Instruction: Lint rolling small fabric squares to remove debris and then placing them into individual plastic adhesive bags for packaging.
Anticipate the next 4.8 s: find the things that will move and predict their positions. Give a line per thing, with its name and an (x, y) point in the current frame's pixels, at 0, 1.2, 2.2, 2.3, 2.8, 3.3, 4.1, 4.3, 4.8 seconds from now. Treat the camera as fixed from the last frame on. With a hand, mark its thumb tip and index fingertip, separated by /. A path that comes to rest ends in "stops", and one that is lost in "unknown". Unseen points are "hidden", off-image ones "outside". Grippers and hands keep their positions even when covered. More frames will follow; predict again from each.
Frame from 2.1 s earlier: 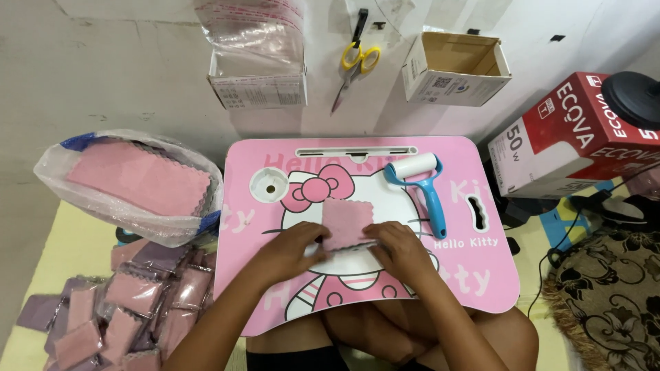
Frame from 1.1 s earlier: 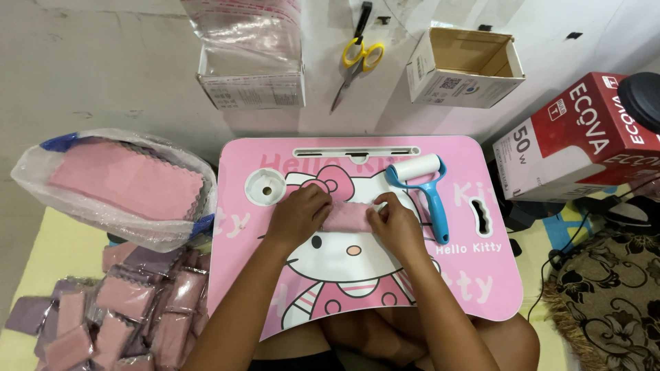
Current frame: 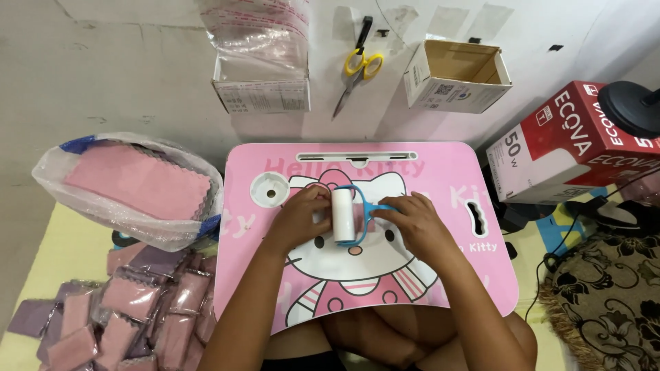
pink fabric square: (356, 217) (336, 218) (351, 215) (341, 217) (350, 224) (346, 234) (356, 234) (353, 222) (350, 222)
blue-handled lint roller: (367, 211) (373, 213) (359, 210) (378, 213) (407, 196) stops
left hand: (332, 222)/(334, 211) (312, 198)/(323, 194) (320, 202)/(326, 191) (330, 213)/(332, 197) (333, 225)/(337, 209) (332, 265)/(332, 251) (350, 224)/(346, 221) (341, 210)/(337, 193) (338, 205)/(340, 197)
right hand: (396, 218)/(376, 214) (403, 220)/(380, 216) (392, 225)/(368, 215) (407, 223)/(386, 216) (420, 216)/(416, 197) (351, 268)/(355, 252) (368, 240)/(375, 215) (364, 228)/(372, 201) (409, 220)/(419, 200)

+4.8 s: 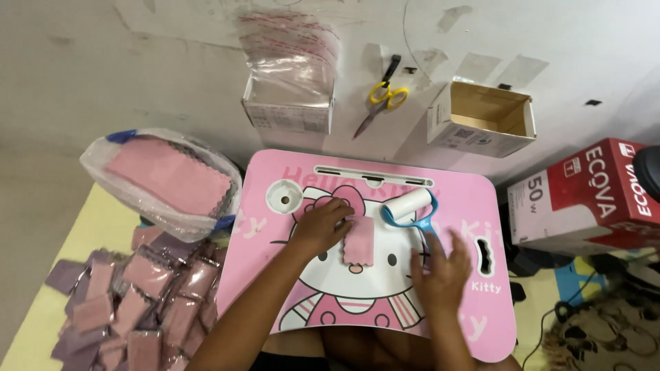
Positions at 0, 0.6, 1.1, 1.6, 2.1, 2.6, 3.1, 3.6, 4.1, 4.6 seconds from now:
pink fabric square: (359, 241) (358, 244) (357, 248) (359, 233) (356, 244) (356, 239) (361, 234) (366, 225) (362, 243) (363, 246)
blue-handled lint roller: (421, 224) (374, 236) (371, 248) (371, 269) (369, 256) (371, 235) (371, 274) (384, 263) (518, 120) (500, 128)
left hand: (350, 223)/(353, 215) (336, 213)/(345, 203) (337, 215)/(350, 205) (339, 218)/(352, 203) (336, 214)/(348, 200) (338, 210)/(344, 196) (357, 229)/(356, 202) (358, 217)/(346, 220) (354, 224)/(357, 214) (355, 224)/(359, 217)
right hand: (416, 251)/(430, 233) (369, 271)/(376, 236) (363, 282)/(369, 246) (365, 308)/(371, 270) (362, 290)/(369, 254) (363, 266)/(369, 237) (365, 312)/(373, 273) (385, 306)/(393, 266) (519, 160)/(538, 127) (492, 122)/(533, 85)

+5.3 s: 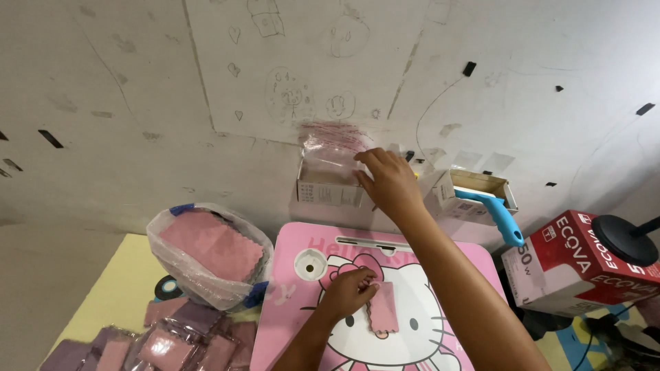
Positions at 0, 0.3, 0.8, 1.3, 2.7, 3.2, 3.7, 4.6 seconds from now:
clear adhesive plastic bag: hidden hidden (338, 162) (337, 159) (396, 218) (390, 310) (386, 318) (363, 323)
left hand: (376, 286)/(377, 280) (374, 288)/(375, 279) (376, 287)/(376, 280) (377, 287)/(377, 279) (374, 284)/(364, 284) (365, 290)/(364, 278) (373, 313)/(373, 312) (344, 316)/(343, 313)
right hand: (358, 172)/(357, 159) (362, 167)/(357, 154) (369, 155)/(365, 153) (370, 151)/(365, 148) (410, 212)/(418, 181) (412, 323)/(415, 299) (399, 329)/(403, 306) (383, 321)/(376, 307)

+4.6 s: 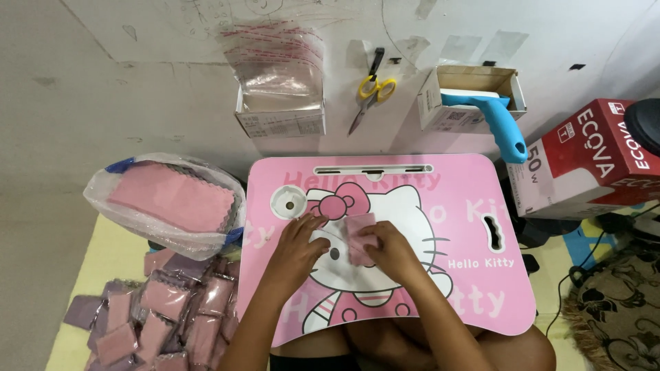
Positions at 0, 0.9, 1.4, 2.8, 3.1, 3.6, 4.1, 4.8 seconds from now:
pink fabric square: (361, 239) (387, 236) (389, 248) (396, 254) (393, 258) (392, 261) (387, 259) (381, 263)
clear adhesive plastic bag: (348, 254) (373, 269) (377, 273) (383, 271) (382, 272) (387, 268) (388, 259) (385, 254)
left hand: (327, 249)/(325, 246) (369, 255)/(367, 256) (368, 259)/(372, 254) (381, 263)/(383, 245) (383, 262)/(385, 244) (382, 260)/(385, 245) (375, 250)/(378, 240) (366, 238)/(374, 229)
right hand: (369, 249)/(361, 235) (385, 258)/(384, 232) (388, 274)/(385, 246) (385, 259)/(389, 248) (381, 259)/(383, 251) (387, 259)/(386, 239) (394, 247)/(391, 231) (399, 258)/(422, 216)

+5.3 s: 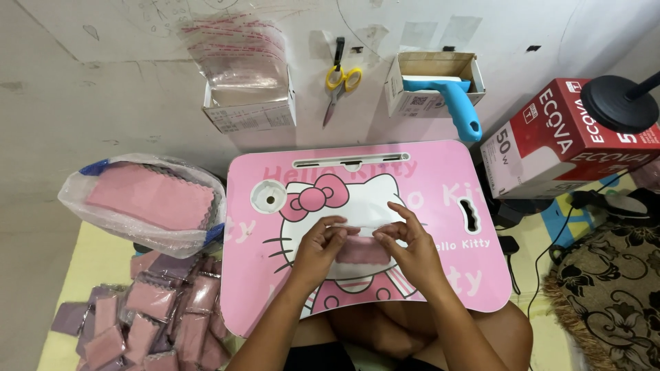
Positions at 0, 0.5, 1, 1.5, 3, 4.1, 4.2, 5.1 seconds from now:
clear adhesive plastic bag: (362, 237) (363, 235) (362, 241) (363, 236) (370, 227) (360, 244) (360, 244) (356, 255)
left hand: (344, 232)/(349, 221) (350, 238)/(348, 219) (349, 238)/(352, 222) (348, 239)/(348, 221) (331, 230)/(342, 220) (338, 235)/(346, 230) (338, 237)/(346, 232) (336, 247)/(342, 229)
right hand: (379, 239)/(390, 204) (377, 241)/(392, 202) (378, 242)/(389, 205) (380, 240)/(394, 203) (392, 228)/(407, 197) (384, 239)/(380, 231) (386, 238)/(380, 230) (391, 254)/(379, 256)

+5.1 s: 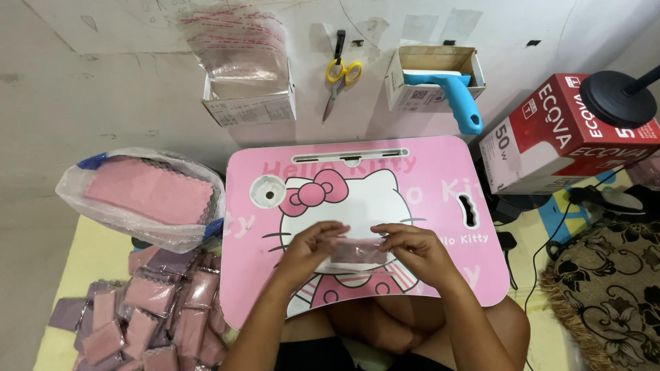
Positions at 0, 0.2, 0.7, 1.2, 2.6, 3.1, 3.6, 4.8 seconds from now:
pink fabric square: (358, 251) (359, 250) (362, 251) (364, 221) (343, 248) (294, 258) (179, 280) hidden
clear adhesive plastic bag: (358, 250) (359, 249) (362, 250) (364, 221) (342, 246) (293, 256) (178, 279) hidden
left hand: (337, 242)/(343, 224) (341, 240)/(348, 232) (344, 237)/(353, 231) (323, 229)/(348, 249) (322, 245)/(329, 230) (273, 261)/(274, 249) (160, 307)/(166, 300) (159, 270)/(171, 265)
right hand: (392, 250)/(380, 251) (396, 243)/(381, 236) (386, 246)/(379, 232) (387, 234)/(386, 227) (365, 244)/(366, 213) (311, 249)/(309, 226) (194, 266)/(186, 249) (195, 218)/(194, 211)

